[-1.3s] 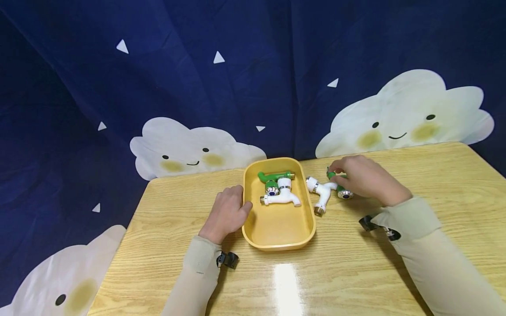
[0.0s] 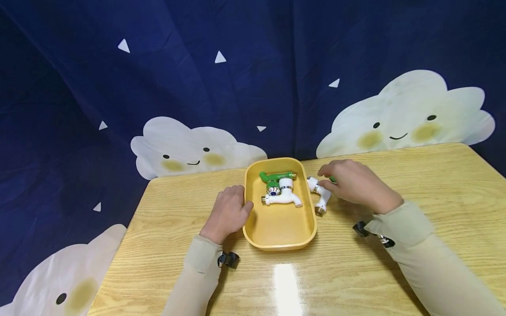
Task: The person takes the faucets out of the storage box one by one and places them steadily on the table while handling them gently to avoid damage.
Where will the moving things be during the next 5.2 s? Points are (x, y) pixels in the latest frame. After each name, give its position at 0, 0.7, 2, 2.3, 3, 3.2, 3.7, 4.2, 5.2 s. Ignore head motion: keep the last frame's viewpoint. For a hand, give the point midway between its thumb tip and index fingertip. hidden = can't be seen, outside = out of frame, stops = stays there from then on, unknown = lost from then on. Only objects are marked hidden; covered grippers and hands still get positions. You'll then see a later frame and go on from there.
right hand: (321, 178) (315, 182) (306, 185) (304, 186) (297, 190) (295, 191) (292, 197) (290, 198) (293, 201)

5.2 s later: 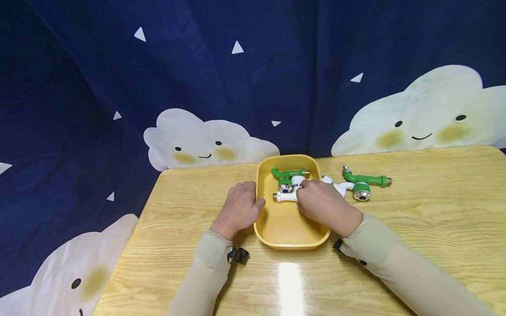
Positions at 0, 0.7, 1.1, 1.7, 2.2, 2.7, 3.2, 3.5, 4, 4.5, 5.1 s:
white faucet: (293, 194) (294, 194) (294, 195) (292, 196) (294, 203) (293, 207) (292, 214) (292, 214) (292, 213) (289, 218) (290, 218)
right hand: (306, 200) (307, 192) (307, 192) (307, 193) (308, 200) (308, 204) (306, 208) (308, 207) (308, 213) stops

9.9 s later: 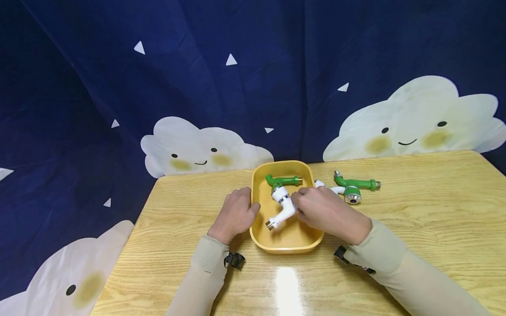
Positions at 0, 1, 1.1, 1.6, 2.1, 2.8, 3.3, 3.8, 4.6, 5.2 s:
white faucet: (285, 208) (292, 206) (292, 205) (292, 205) (289, 202) (289, 204) (290, 206) (293, 207) (296, 204) (300, 201)
right hand: (302, 208) (305, 205) (305, 205) (305, 204) (302, 202) (303, 205) (306, 206) (307, 205) (308, 204) (314, 201)

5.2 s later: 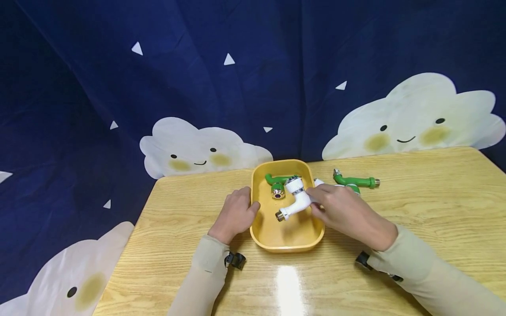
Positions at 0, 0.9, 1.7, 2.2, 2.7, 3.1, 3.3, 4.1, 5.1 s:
white faucet: (300, 199) (303, 196) (306, 194) (309, 193) (311, 192) (313, 191) (314, 191) stops
right hand: (313, 200) (316, 195) (320, 195) (322, 195) (324, 194) (325, 195) (325, 195) (329, 197) (330, 198)

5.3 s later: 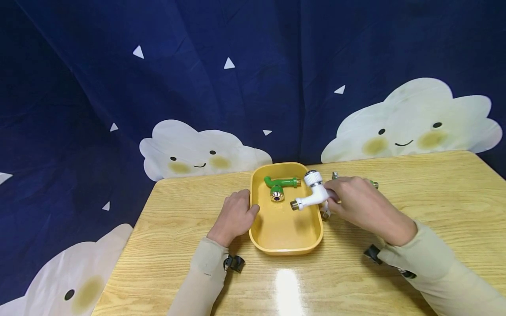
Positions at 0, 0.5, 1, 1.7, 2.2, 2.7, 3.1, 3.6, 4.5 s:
white faucet: (317, 193) (320, 193) (323, 191) (326, 190) (329, 188) (325, 190) (328, 191) (332, 196) (339, 195)
right hand: (331, 200) (333, 199) (336, 195) (339, 193) (344, 192) (339, 192) (343, 195) (346, 200) (353, 200)

